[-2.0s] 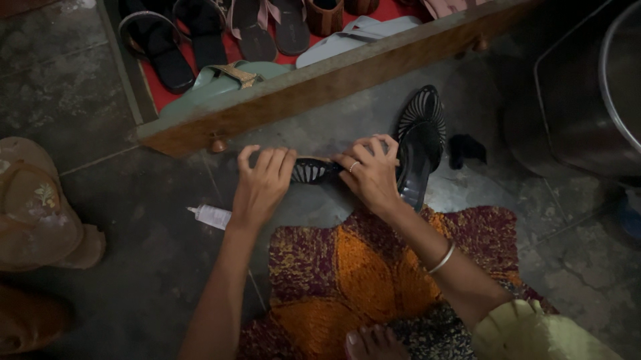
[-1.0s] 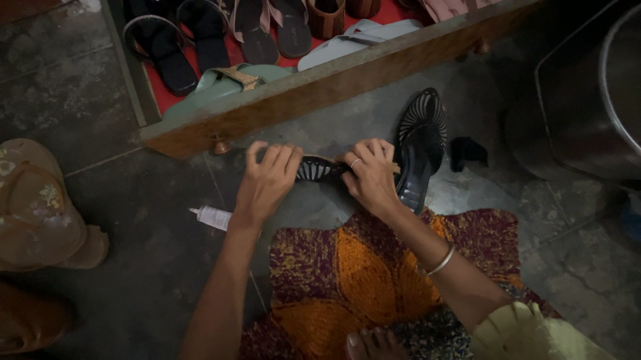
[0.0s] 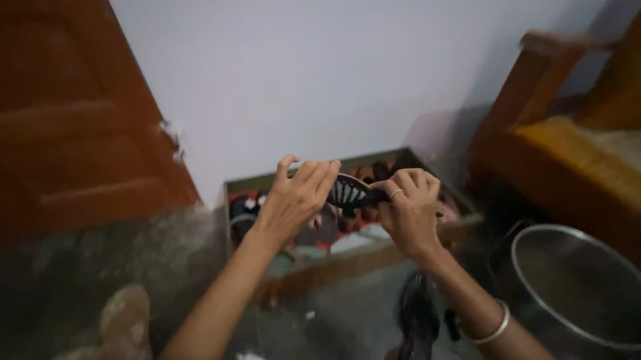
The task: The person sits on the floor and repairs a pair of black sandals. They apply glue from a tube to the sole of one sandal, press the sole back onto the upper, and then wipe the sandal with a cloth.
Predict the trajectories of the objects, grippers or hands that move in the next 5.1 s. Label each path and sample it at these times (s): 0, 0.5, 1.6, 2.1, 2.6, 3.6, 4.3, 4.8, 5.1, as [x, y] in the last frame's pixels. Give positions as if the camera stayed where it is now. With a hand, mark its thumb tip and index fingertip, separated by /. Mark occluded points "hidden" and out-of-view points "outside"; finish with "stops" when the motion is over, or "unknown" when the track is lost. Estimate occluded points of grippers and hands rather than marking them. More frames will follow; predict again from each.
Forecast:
black sandal with striped toe: [359, 193] [351, 83] [423, 124] [417, 127] [414, 129] [398, 130] [399, 135] [396, 139] [391, 169]
left hand: [317, 188]/[331, 160] [302, 92]/[312, 43] [394, 149]/[413, 104] [402, 117]/[406, 111] [399, 117]/[400, 114] [368, 121]/[378, 108] [400, 149]/[402, 128] [401, 147]/[398, 133] [398, 183]/[394, 164]
right hand: [384, 201]/[374, 186] [377, 92]/[375, 76] [427, 132]/[431, 117] [424, 138]/[423, 123] [421, 140]/[422, 124] [420, 144]/[427, 130] [410, 149]/[419, 131] [408, 152]/[416, 135] [408, 186]/[416, 174]

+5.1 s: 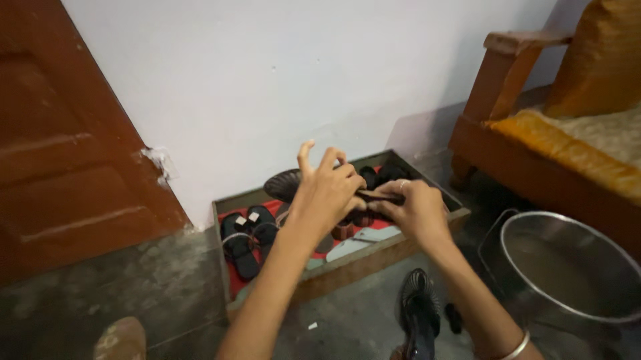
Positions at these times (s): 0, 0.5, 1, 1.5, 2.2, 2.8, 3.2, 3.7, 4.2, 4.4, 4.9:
black sandal with striped toe: [353, 193] [376, 312] [363, 324] [363, 329] [363, 329] [363, 329] [358, 324] stops
black sandal with striped toe: [420, 318] [420, 318] [420, 318] [420, 318] [413, 306] [434, 320] stops
small dark cloth: [454, 318] [454, 318] [454, 318] [446, 307] [414, 309] [385, 312] [368, 327] [354, 320] [360, 323] [355, 316] [353, 306]
left hand: [363, 206]/[358, 187] [337, 266]/[338, 261] [327, 312]/[317, 307] [338, 295]/[334, 288] [338, 309]/[333, 289] [338, 331]/[331, 312] [336, 339]/[332, 322] [334, 335]/[330, 323] [328, 327]/[325, 314] [327, 325]/[327, 311] [330, 327]/[329, 310]
right hand: [376, 207]/[383, 193] [401, 323]/[404, 326] [380, 335]/[383, 345] [446, 302]/[451, 296] [408, 321]/[399, 307] [395, 325]/[396, 312] outside/[368, 352] [346, 354]/[355, 325] outside/[364, 336] [349, 358]/[354, 331] [335, 331]/[352, 311]

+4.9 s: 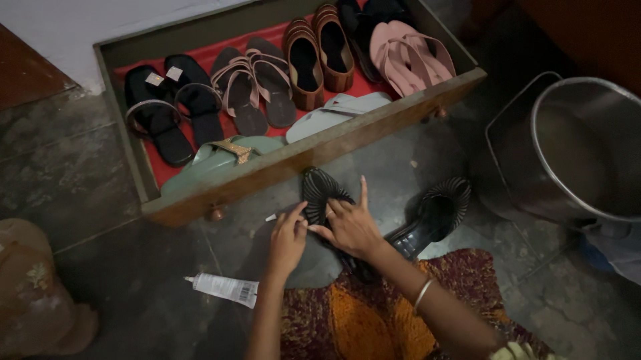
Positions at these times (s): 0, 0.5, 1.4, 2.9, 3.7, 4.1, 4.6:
black sandal with striped toe: [335, 222] [338, 226] [337, 219] [347, 238] [337, 232] [335, 234] [326, 234]
small dark cloth: [335, 208] [361, 269] [349, 263] [340, 196] [419, 189] [403, 197] [388, 205]
left hand: [305, 220]/[304, 201] [317, 228]/[303, 200] [318, 225]/[306, 201] [327, 188]/[329, 181] [323, 235]/[307, 232] [322, 231]/[312, 210] [323, 269]/[302, 229]
right hand: [311, 227]/[330, 203] [362, 299]/[367, 277] [346, 274]/[345, 258] [349, 200]/[342, 186] [437, 177]/[422, 175] [419, 186]/[406, 185] [403, 195]/[397, 199]

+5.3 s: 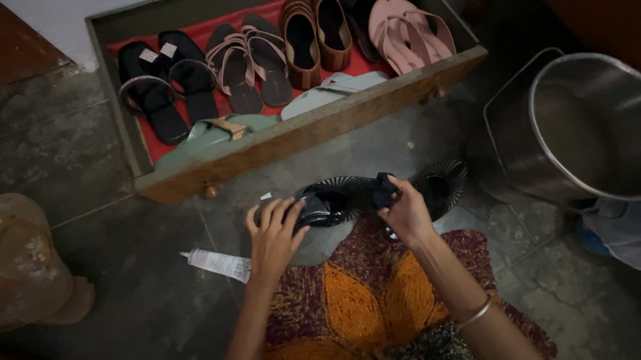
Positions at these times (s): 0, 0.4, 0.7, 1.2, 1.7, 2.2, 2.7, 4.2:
small dark cloth: [385, 191] [383, 192] [381, 191] [380, 192] [383, 194] [347, 184] [302, 195] [406, 183]
left hand: [308, 229]/[299, 204] [291, 239]/[302, 221] [291, 238]/[304, 219] [292, 238]/[306, 221] [297, 232]/[309, 215] [301, 232]/[304, 202] [270, 245]/[256, 212] [307, 226]/[305, 216]
right hand: [394, 177]/[387, 180] [394, 177]/[387, 181] [392, 178]/[385, 181] [390, 177]/[384, 182] [392, 180]/[387, 184] [342, 196]/[347, 181] [315, 204]/[312, 191] [417, 185]/[414, 172]

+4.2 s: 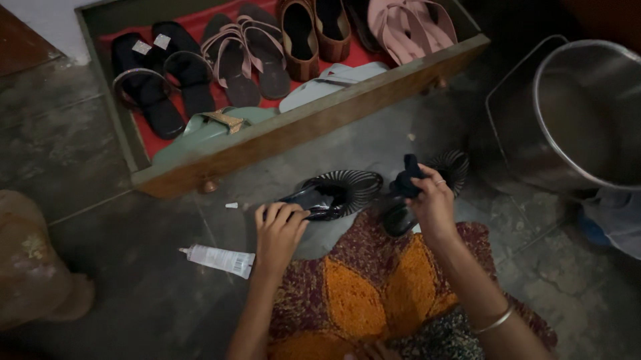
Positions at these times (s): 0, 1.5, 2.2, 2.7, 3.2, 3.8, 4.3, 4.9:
black sandal with striped toe: [322, 198] [324, 198] [334, 182] [336, 179] [333, 178] stops
small dark cloth: [407, 178] [367, 195] [369, 186] [379, 158] [370, 145] [338, 156] [315, 164] [319, 163]
left hand: [308, 223]/[306, 213] [310, 222]/[307, 216] [322, 207]/[319, 199] [324, 205]/[321, 197] [324, 204]/[321, 197] [322, 202]/[320, 198] stops
right hand: [418, 181]/[416, 167] [367, 200]/[368, 187] [372, 191]/[369, 178] [381, 155]/[380, 144] [374, 148]/[372, 139] [353, 156]/[338, 146] [325, 167]/[317, 154] [330, 167]/[324, 159]

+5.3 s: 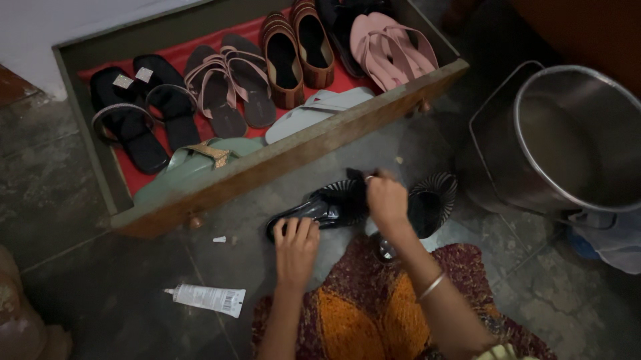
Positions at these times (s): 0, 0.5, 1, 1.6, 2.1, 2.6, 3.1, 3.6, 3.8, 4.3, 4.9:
small dark cloth: [361, 180] [372, 173] [376, 170] [414, 202] [413, 210] [418, 177] [328, 215] [330, 182] [308, 188] [343, 175] [361, 189]
right hand: [370, 181]/[371, 185] [379, 167]/[365, 141] [387, 162]/[380, 153] [425, 172]/[406, 168] [408, 178]/[400, 175] [406, 170]/[421, 157] [350, 227]/[338, 212] [339, 188]/[333, 181] [317, 198]/[311, 192] [355, 179]/[350, 166] [364, 192]/[358, 189]

